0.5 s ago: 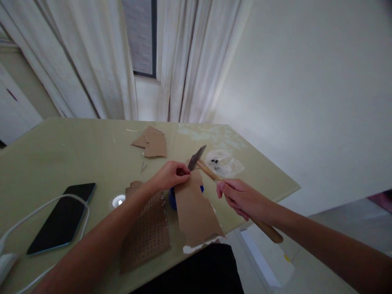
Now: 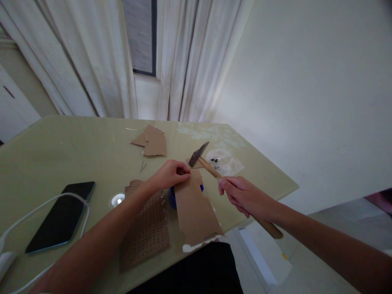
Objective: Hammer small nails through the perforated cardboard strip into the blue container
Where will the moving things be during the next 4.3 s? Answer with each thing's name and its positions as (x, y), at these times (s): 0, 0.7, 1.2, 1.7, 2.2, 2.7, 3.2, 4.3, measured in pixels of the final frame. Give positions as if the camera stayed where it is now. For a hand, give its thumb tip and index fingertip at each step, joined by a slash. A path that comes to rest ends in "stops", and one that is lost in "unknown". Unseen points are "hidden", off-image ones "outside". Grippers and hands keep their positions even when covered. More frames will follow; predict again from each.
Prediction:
wooden-handled hammer: (219, 177) (218, 179) (215, 179) (212, 182) (210, 183) (205, 184) (209, 182) (214, 146)
left hand: (190, 176)/(188, 178) (191, 179)/(188, 176) (192, 183)/(189, 173) (193, 183)/(190, 173) (193, 183)/(191, 174) (192, 183)/(189, 176) (194, 183)/(188, 176) (159, 162)/(155, 166)
right hand: (217, 181)/(221, 195) (217, 183)/(222, 197) (213, 184)/(218, 197) (211, 186)/(217, 199) (209, 187)/(214, 199) (205, 187)/(210, 200) (208, 185)/(214, 198) (208, 149)/(208, 158)

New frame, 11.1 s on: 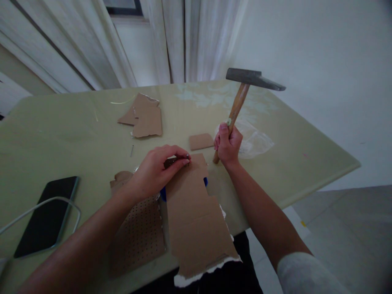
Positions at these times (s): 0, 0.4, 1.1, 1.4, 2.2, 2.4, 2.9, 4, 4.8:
wooden-handled hammer: (235, 113) (235, 113) (235, 113) (235, 112) (235, 113) (234, 113) (244, 125) (241, 173) (240, 175)
right hand: (223, 123)/(223, 136) (223, 123)/(223, 137) (223, 123)/(223, 136) (222, 123)/(222, 136) (222, 123)/(222, 136) (223, 122)/(222, 137) (244, 128)/(225, 135) (236, 188)/(232, 196) (236, 189)/(233, 196)

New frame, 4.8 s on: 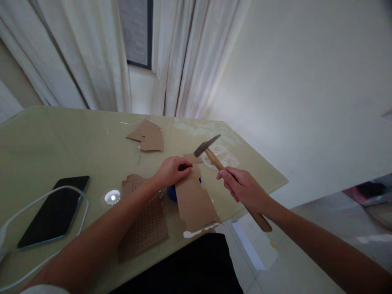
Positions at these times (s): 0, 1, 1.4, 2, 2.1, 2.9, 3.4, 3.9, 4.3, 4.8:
wooden-handled hammer: (221, 167) (215, 178) (211, 180) (209, 181) (210, 177) (219, 141) stops
small metal nail: (138, 159) (138, 159) (138, 159) (138, 159) (138, 159) (138, 159) hidden hidden hidden (159, 163)
left hand: (189, 169)/(191, 169) (193, 174)/(196, 158) (194, 175)/(196, 159) (193, 176)/(194, 156) (193, 175)/(193, 158) (178, 156)/(179, 158) (143, 158)/(137, 156) (145, 160)/(145, 161) (156, 159)/(154, 161) (159, 159)/(157, 160)
right hand: (220, 172)/(218, 182) (215, 180)/(214, 191) (212, 182)/(212, 193) (209, 183)/(212, 193) (210, 180)/(213, 191) (216, 142)/(212, 148) stops

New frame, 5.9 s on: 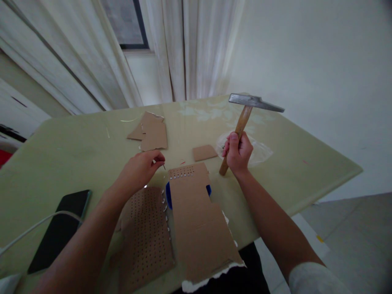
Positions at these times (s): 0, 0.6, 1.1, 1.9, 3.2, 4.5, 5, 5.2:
wooden-handled hammer: (240, 129) (238, 129) (235, 130) (223, 135) (221, 137) (217, 138) stops
small metal nail: (164, 167) (166, 156) (189, 165) (186, 169) (192, 173) stops
left hand: (162, 162)/(163, 163) (166, 153)/(168, 153) (187, 161)/(189, 158) (183, 168)/(182, 166) (189, 173)/(189, 170) stops
right hand: (233, 133)/(229, 141) (233, 134)/(228, 141) (230, 135)/(226, 141) (220, 138)/(216, 145) (218, 139)/(213, 146) (214, 140)/(211, 148) stops

